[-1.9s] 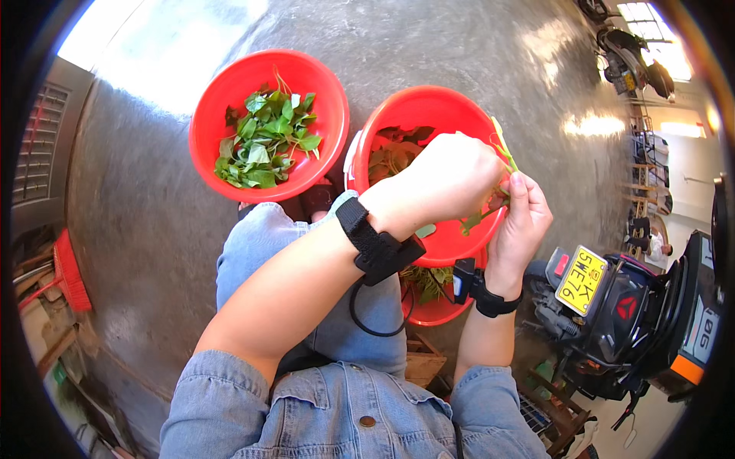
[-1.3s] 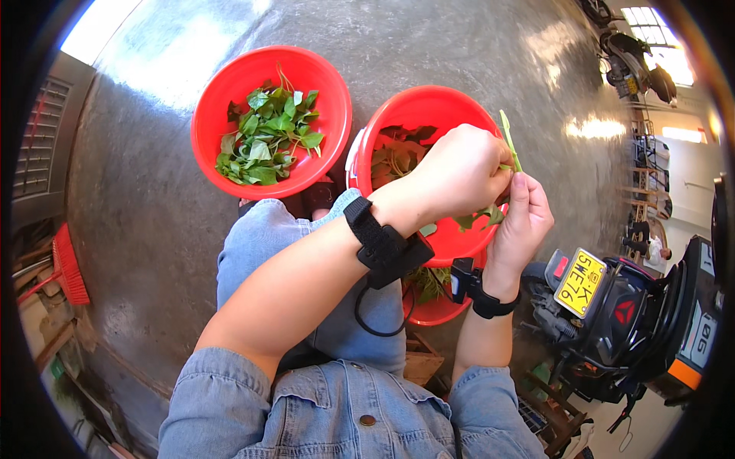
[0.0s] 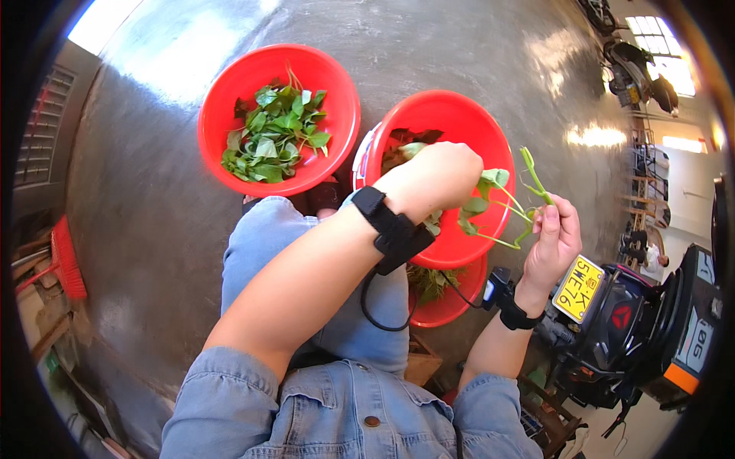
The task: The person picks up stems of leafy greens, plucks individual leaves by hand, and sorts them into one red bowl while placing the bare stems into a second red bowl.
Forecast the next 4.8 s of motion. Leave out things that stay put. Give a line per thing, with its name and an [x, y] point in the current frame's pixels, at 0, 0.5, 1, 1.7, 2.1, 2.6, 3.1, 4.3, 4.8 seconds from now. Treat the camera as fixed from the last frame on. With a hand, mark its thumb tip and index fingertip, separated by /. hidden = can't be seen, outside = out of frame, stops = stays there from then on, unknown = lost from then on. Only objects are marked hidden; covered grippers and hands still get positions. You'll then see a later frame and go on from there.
leafy green stem: [526, 210] [533, 214] [528, 204] [531, 200] [528, 199] [550, 206] [543, 205] hidden hidden
left hand: [458, 183]/[457, 178] [490, 192]/[490, 189] [506, 170]/[507, 166] [507, 184]/[506, 175] [511, 129]/[503, 132] [499, 203]/[496, 199] [510, 178]/[511, 173] [222, 54]/[231, 44] [158, 65]/[173, 56]
right hand: [551, 204]/[547, 191] [564, 209]/[554, 193] [553, 196]/[543, 182] [561, 191]/[551, 178] [552, 188]/[543, 179] [580, 197]/[571, 188] [573, 196]/[562, 186] [354, 195]/[353, 176] [317, 162]/[323, 159]

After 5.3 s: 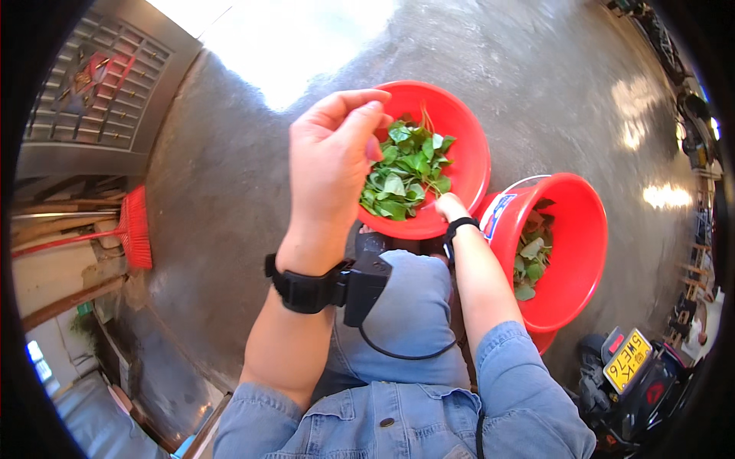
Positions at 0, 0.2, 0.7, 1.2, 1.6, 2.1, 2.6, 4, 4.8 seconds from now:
leafy green stem: [427, 178] [426, 180] [436, 162] [461, 161] [494, 151] [617, 197] [652, 239] [630, 280] [640, 258]
left hand: [372, 101]/[384, 96] [392, 112]/[403, 106] [404, 106]/[413, 97] [444, 90]/[450, 78] [462, 93]/[455, 79] [534, 107]/[489, 90] [618, 239]/[634, 222] [620, 260]/[622, 257] [621, 268]/[624, 258]
right hand: [436, 206]/[436, 205] [440, 208]/[440, 211] [444, 170]/[449, 171] [495, 151]/[497, 148] [547, 146]/[546, 135] [662, 245]/[665, 230] [660, 274]/[666, 259] [623, 277]/[626, 273] [638, 286]/[633, 285]

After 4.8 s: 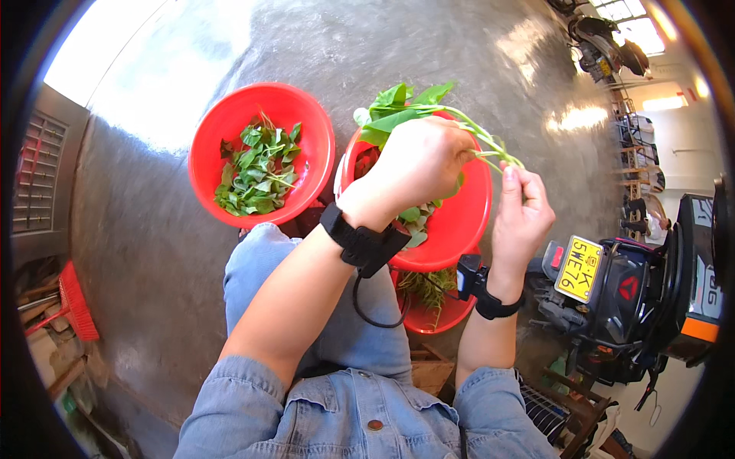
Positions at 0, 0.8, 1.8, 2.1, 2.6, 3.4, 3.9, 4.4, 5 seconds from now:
leafy green stem: [462, 124] [462, 131] [467, 143] [466, 137] [464, 135] [475, 142] [513, 154] [488, 140] [492, 141]
left hand: [468, 157]/[467, 146] [467, 170]/[468, 163] [466, 173]/[461, 168] [462, 178]/[453, 173] [462, 171]/[461, 165] [454, 126]/[446, 123] [454, 167]/[445, 155] [478, 161]/[466, 143] [473, 157]/[466, 159]
right hand: [507, 169]/[503, 171] [520, 178]/[508, 172] [533, 192]/[518, 183] [528, 192]/[514, 183] [529, 194]/[512, 184] [536, 198]/[527, 189] [567, 217]/[561, 209] [538, 192]/[535, 183] [549, 193]/[544, 185]

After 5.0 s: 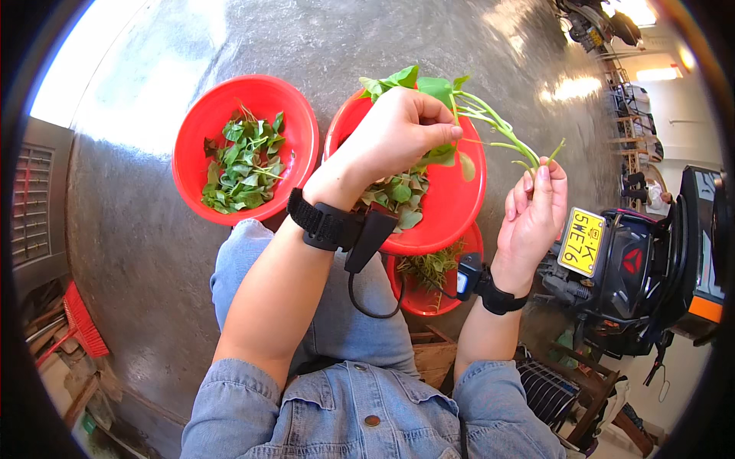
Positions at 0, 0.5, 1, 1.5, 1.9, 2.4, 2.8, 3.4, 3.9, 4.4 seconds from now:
leafy green stem: [480, 112] [495, 117] [475, 120] [476, 119] [447, 137] [469, 129] [457, 159] [435, 162] [501, 172] [501, 148]
leafy green sprig: hidden hidden hidden hidden hidden [424, 86] [445, 131] [445, 134] hidden hidden
left hand: [459, 131]/[453, 133] [430, 134]/[407, 129] [449, 132]/[441, 125] [446, 123]/[436, 118] [426, 114]/[423, 113] [381, 61]/[377, 63] [438, 79]/[441, 93] [432, 69]/[442, 77] [434, 130]/[429, 121] [456, 131]/[450, 132]
right hand: [546, 166]/[541, 157] [563, 178]/[558, 169] [539, 176]/[539, 164] [547, 177]/[549, 152] [492, 175]/[489, 166] [540, 183]/[537, 167] [518, 175]/[516, 159] [472, 160]/[465, 151] [581, 204]/[572, 187] [566, 198]/[558, 181]

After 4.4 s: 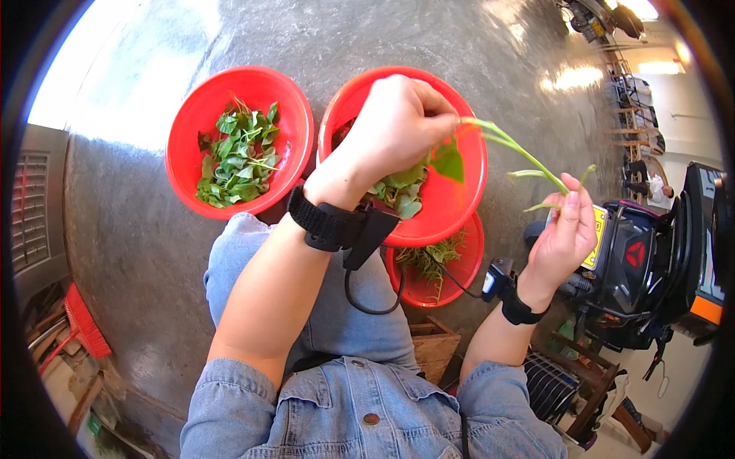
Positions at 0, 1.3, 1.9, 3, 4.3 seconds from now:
leafy green stem: [503, 138] [494, 133] [459, 153] [507, 254] hidden
left hand: [455, 119]/[449, 120] [458, 126]/[448, 120] [427, 96]/[428, 100] [437, 128]/[431, 123] [338, 46]/[342, 46]
right hand: [571, 191]/[563, 173] [552, 190]/[540, 172] [501, 202]/[492, 193] [529, 268]/[525, 260] [438, 138]/[431, 126]

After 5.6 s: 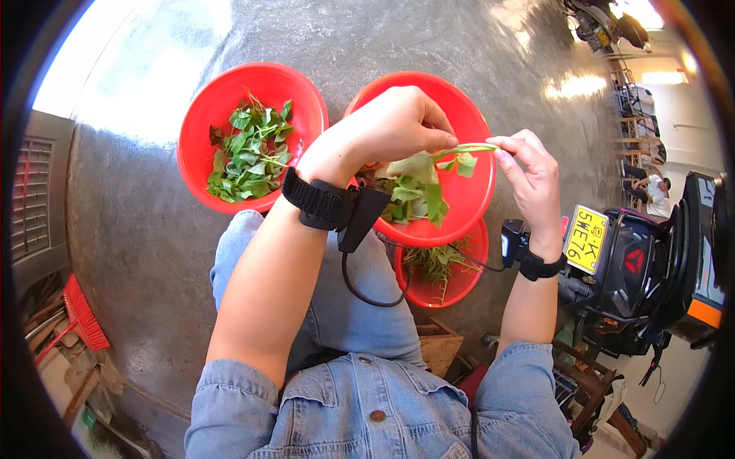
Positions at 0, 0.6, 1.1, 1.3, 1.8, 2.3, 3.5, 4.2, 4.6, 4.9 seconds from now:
leafy green sprig: [442, 161] [443, 165] [447, 159] [425, 153] [464, 114] [462, 112] [472, 114] [465, 123] [446, 130] [479, 150]
green leaf: hidden hidden hidden hidden hidden hidden [435, 137] [425, 127] [419, 120] [383, 90]
left hand: [437, 142]/[442, 130] [455, 146]/[447, 144] [463, 93]/[455, 92] [423, 52]/[428, 59] [448, 119]/[439, 115] [450, 123]/[443, 117] [417, 51]/[411, 51] [443, 113]/[440, 109] [404, 70]/[406, 76] [389, 34]/[390, 38]
right hand: [500, 147]/[495, 139] [502, 147]/[496, 137] [472, 152]/[472, 144] [473, 156]/[474, 149] [511, 134]/[506, 138] [511, 134]/[500, 141] [523, 177]/[518, 173] [501, 184]/[501, 179] [485, 186]/[488, 179] [543, 195]/[540, 192]

